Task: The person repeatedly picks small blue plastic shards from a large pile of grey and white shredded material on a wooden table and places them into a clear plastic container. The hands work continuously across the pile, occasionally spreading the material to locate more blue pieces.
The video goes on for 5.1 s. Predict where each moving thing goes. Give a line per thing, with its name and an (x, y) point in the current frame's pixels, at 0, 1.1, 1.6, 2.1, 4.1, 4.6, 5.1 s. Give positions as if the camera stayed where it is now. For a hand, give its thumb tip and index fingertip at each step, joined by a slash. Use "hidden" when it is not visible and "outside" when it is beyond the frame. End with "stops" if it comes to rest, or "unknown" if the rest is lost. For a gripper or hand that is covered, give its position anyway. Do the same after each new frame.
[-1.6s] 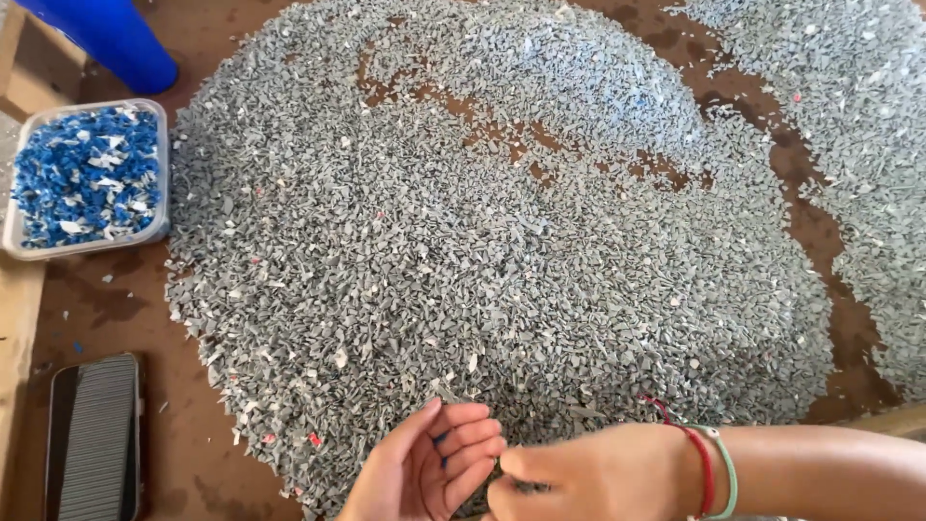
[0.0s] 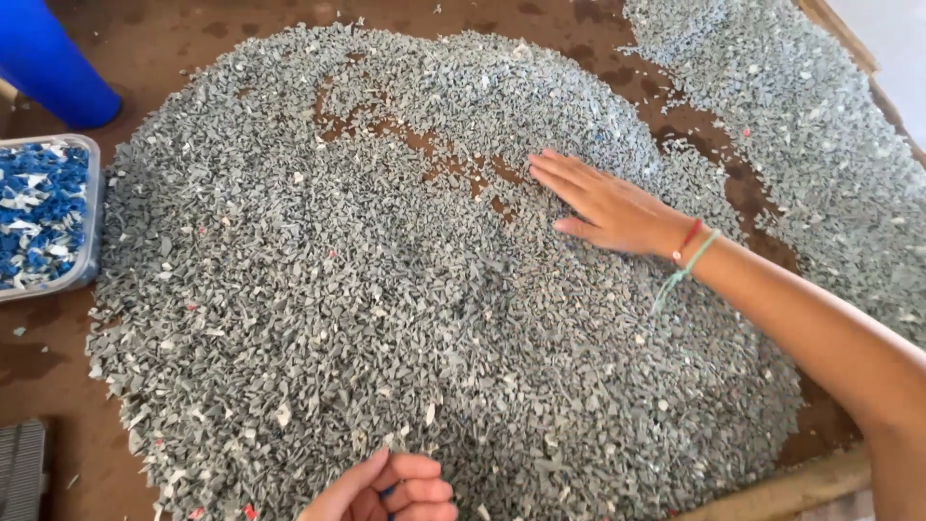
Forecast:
small blue plastic shard: hidden hidden hidden hidden (593, 154) (597, 158) (606, 173)
right hand: (550, 231)/(529, 169) (504, 214)/(481, 155) (535, 244)/(501, 196) (477, 257)/(440, 195) (619, 184)/(611, 169) (596, 167)/(600, 157) (612, 175)/(613, 175)

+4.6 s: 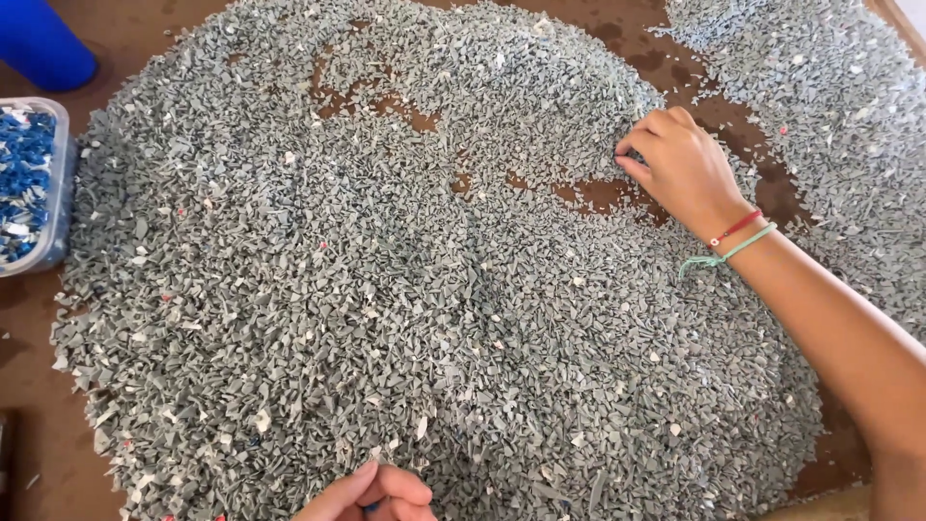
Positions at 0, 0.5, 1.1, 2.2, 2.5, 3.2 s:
small blue plastic shard: (621, 155) (635, 176) hidden hidden hidden hidden
right hand: (619, 164)/(624, 153) (642, 178)/(643, 178) (497, 520)/(488, 513) outside/(385, 510) (485, 489)/(446, 482) outside

